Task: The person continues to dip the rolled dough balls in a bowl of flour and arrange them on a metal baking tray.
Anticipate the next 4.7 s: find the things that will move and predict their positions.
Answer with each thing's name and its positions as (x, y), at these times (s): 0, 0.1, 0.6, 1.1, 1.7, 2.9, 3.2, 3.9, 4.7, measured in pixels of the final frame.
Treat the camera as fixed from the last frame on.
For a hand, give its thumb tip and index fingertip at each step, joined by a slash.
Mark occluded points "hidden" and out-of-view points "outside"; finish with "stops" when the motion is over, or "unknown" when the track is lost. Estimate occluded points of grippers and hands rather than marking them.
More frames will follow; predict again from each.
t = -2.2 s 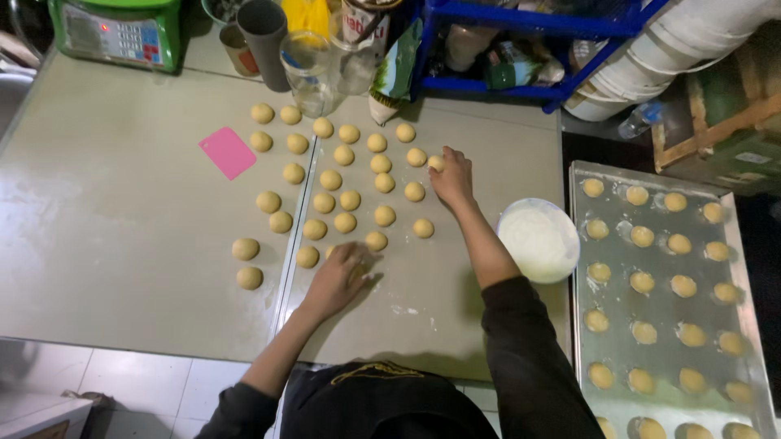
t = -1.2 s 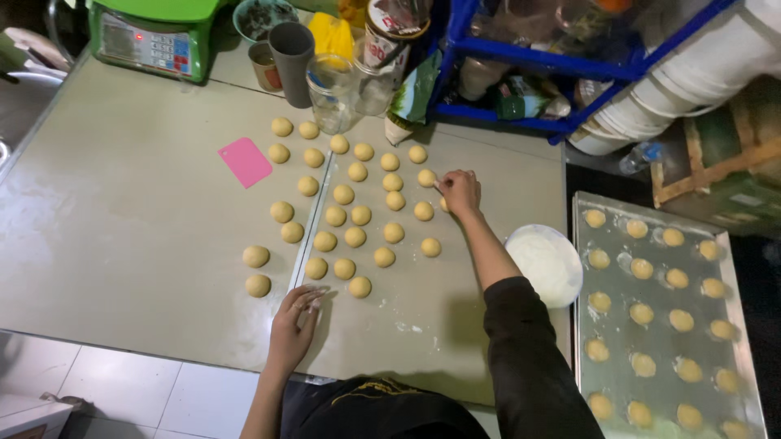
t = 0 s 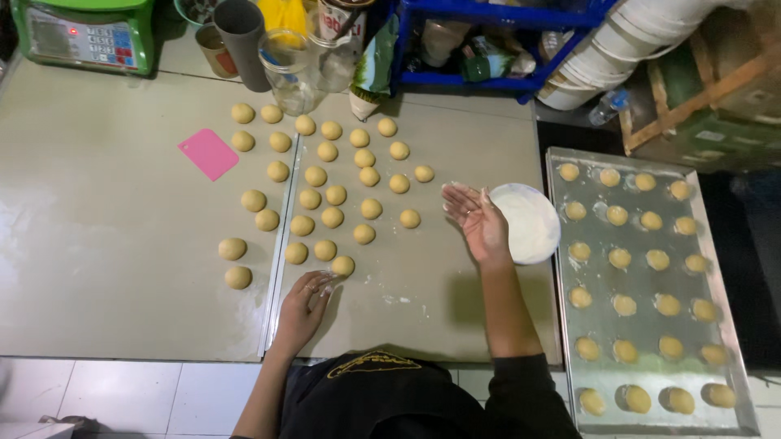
left hand: (328, 289)/(333, 278) (330, 291)/(334, 279) (331, 301)/(335, 288) (332, 306)/(336, 293) (340, 305)/(344, 291) (297, 292)/(296, 283) (317, 286)/(315, 272) (239, 271)/(219, 253) (238, 273)/(213, 253)
right hand: (482, 191)/(456, 187) (482, 201)/(455, 192) (506, 222)/(493, 242) (475, 240)/(490, 249) (472, 250)/(477, 243) (414, 282)/(430, 265) (382, 284)/(400, 258) (409, 234)/(423, 217) (242, 234)/(241, 208)

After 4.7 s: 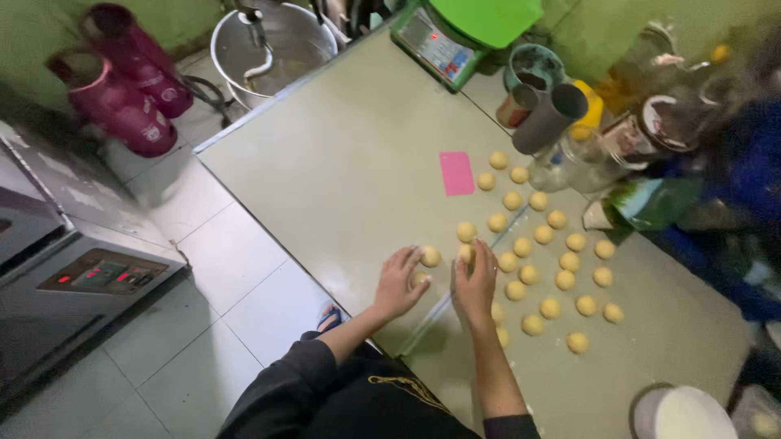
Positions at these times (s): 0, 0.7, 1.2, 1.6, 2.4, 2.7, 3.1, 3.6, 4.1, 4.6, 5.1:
yellow dough ball: (466, 230) (463, 227) (465, 231) (444, 225) (378, 202) (356, 194) (359, 198) (364, 186) stops
yellow dough ball: (466, 252) hidden hidden hidden hidden hidden hidden (394, 227) stops
left hand: (429, 282)/(423, 253) (399, 252)/(405, 244) (420, 245)/(431, 235) (420, 240)/(429, 222) (383, 210)/(377, 202) (359, 199)/(360, 187) (363, 207)/(369, 193) (366, 194)/(371, 180) stops
right hand: (458, 258)/(474, 239) (451, 226)/(467, 221) (454, 226)/(469, 224) (437, 222)/(449, 217) (391, 227)/(395, 235) (369, 242)/(374, 238) (373, 251)/(376, 230) (382, 226)/(389, 215) (382, 224)/(386, 216) (382, 222)/(386, 216) (377, 227)/(384, 216)

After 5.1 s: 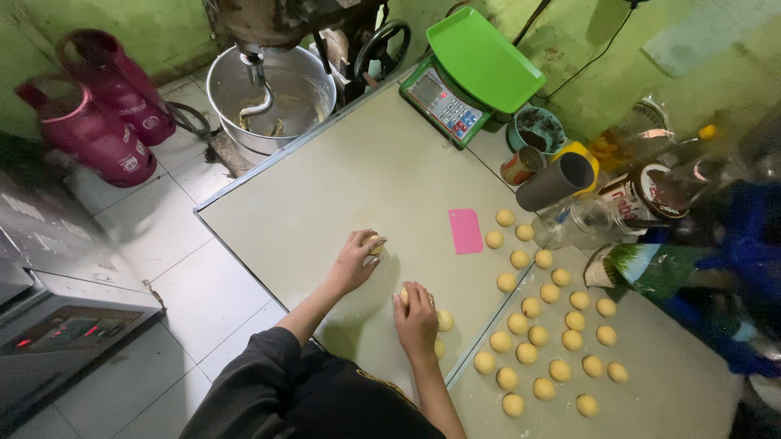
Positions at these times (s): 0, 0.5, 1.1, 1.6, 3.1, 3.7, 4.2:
yellow dough ball: (375, 246) (376, 246) (382, 242) hidden outside outside outside
yellow dough ball: (405, 295) (411, 303) (437, 376) outside outside outside (724, 429)
left hand: (379, 259)/(386, 241) (381, 260)/(387, 231) (388, 251)/(386, 241) (495, 376)/(495, 381) outside outside outside
right hand: (397, 296)/(404, 284) (403, 306)/(409, 293) (433, 375)/(432, 362) outside outside outside outside

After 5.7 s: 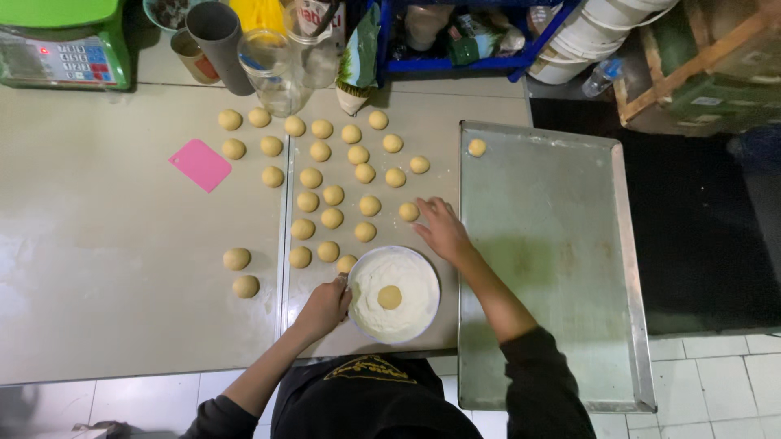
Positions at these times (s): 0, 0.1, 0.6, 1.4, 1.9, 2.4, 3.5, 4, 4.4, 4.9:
white bowl of flour: (393, 294) (389, 290) (329, 262) (401, 296) (417, 280) stops
yellow dough ball: (389, 296) (391, 294) (337, 266) (400, 299) (414, 284) hidden (496, 171) (509, 159) (518, 150) (518, 150)
yellow dough ball: (409, 211) (409, 211) (409, 211) (409, 211) (407, 212) (408, 211) (408, 211) (408, 211) (404, 208) (407, 284)
left hand: (350, 291)/(347, 292) (347, 289)/(343, 287) (277, 278)/(275, 272) (359, 293)/(353, 299) (379, 275)/(372, 278) (366, 255)/(359, 261) (377, 240)/(374, 223) (370, 244)/(373, 224) (368, 248)/(375, 228) (363, 241)/(366, 226)
right hand: (415, 225)/(417, 202) (403, 223)/(400, 195) (376, 310)/(376, 292) (417, 228)/(414, 225) (407, 220)/(401, 209) (409, 298)/(401, 283) (495, 178)/(502, 153) (497, 151)/(504, 132) (408, 218)/(399, 214) (407, 291)/(396, 278)

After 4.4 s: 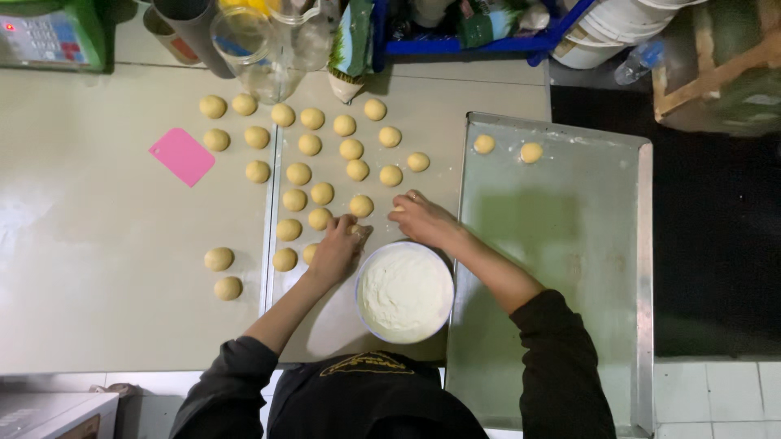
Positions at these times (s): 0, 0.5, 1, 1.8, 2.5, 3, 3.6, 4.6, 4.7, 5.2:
yellow dough ball: (399, 211) (394, 299) (402, 301) (522, 201) (553, 170) (570, 152) stops
yellow dough ball: (355, 229) (353, 238) (372, 292) hidden hidden (389, 281) hidden (610, 171) (621, 163) (616, 162)
yellow dough ball: (390, 176) (390, 176) (390, 176) (390, 176) (390, 176) (391, 176) (392, 177) hidden hidden (416, 272)
left hand: (356, 256)/(365, 235) (352, 247)/(356, 231) (370, 306)/(376, 288) (385, 286)/(394, 283) (387, 289)/(406, 272) (392, 193)/(393, 166) (391, 189)/(395, 169) (395, 284)/(421, 272) (400, 287)/(411, 276) (409, 276)/(409, 270)
right hand: (401, 225)/(391, 219) (391, 311)/(380, 295) (399, 309)/(394, 297) (520, 211)/(527, 192) (557, 155)/(568, 140) (393, 293)/(385, 285) (400, 304)/(392, 302) (603, 173)/(619, 161) (614, 163)/(630, 155) (560, 165)/(569, 149)

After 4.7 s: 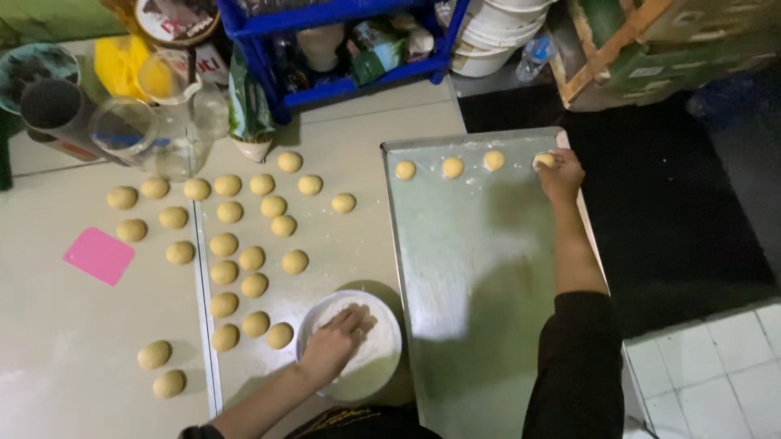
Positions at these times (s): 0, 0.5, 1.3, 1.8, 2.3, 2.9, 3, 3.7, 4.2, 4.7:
yellow dough ball: hidden (361, 324) (363, 352) (357, 353) (351, 354) (417, 234) (415, 216) (407, 233) stops
yellow dough ball: (294, 262) (294, 262) (295, 273) (295, 280) (327, 339) (333, 345) (334, 346) (341, 352) (336, 379) (342, 356)
left hand: (354, 339)/(363, 325) (352, 331)/(351, 325) (297, 278)/(304, 268) (291, 291)/(296, 277) (320, 355)/(326, 339) (342, 350)/(352, 347) (342, 349)/(351, 346) (314, 290)/(306, 277) (290, 247)/(289, 230) (285, 244)/(281, 233)
right hand: (539, 162)/(551, 151) (480, 181)/(484, 165) (367, 363)/(358, 355) (340, 341)/(333, 334) (354, 364)/(345, 353) (414, 239)/(414, 222) (413, 223)/(413, 205) (349, 336)/(340, 325) (340, 382)/(327, 377) (346, 363)/(336, 355)

